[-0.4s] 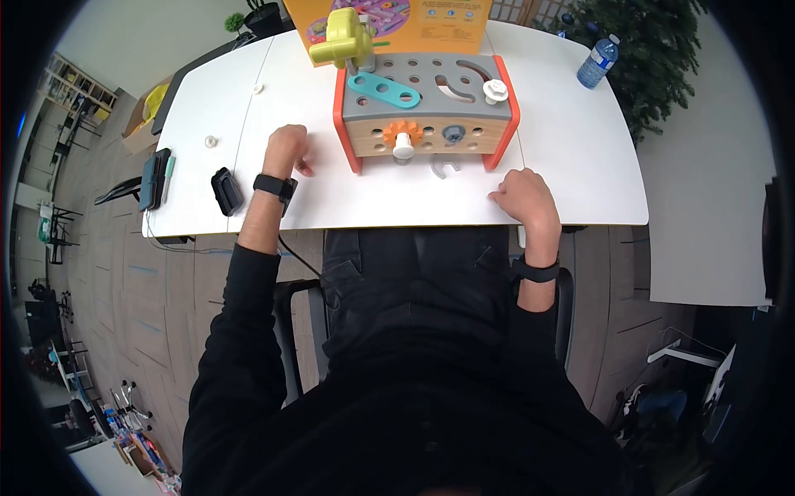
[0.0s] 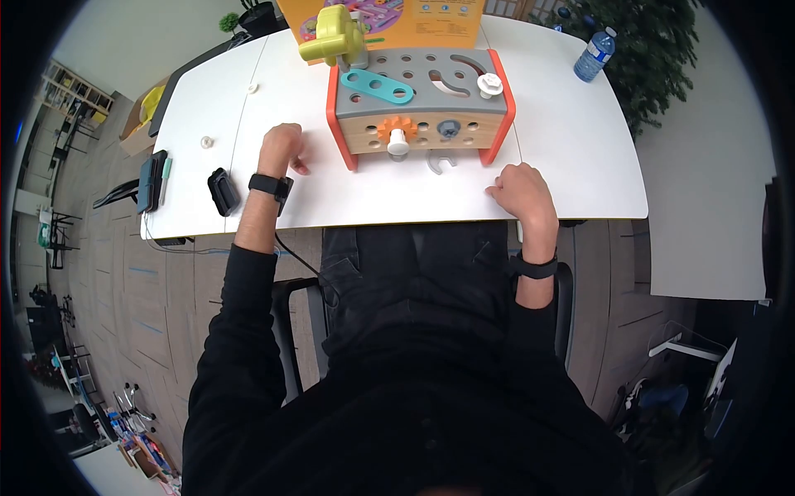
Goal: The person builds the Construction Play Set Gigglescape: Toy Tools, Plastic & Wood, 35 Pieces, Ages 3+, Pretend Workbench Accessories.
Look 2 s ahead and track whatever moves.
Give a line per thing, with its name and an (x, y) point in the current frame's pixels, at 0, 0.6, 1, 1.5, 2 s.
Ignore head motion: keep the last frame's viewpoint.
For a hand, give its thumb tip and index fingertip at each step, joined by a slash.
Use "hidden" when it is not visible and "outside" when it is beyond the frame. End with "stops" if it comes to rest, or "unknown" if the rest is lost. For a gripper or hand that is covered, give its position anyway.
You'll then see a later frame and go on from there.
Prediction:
left hand: (293, 151)/(290, 148) (291, 152)/(288, 150) (291, 151)/(288, 151) (299, 172)/(287, 152) (233, 167)/(204, 158)
right hand: (491, 190)/(504, 187) (493, 189)/(504, 187) (492, 186)/(504, 185) (506, 165)/(506, 158) (509, 184)/(510, 181)

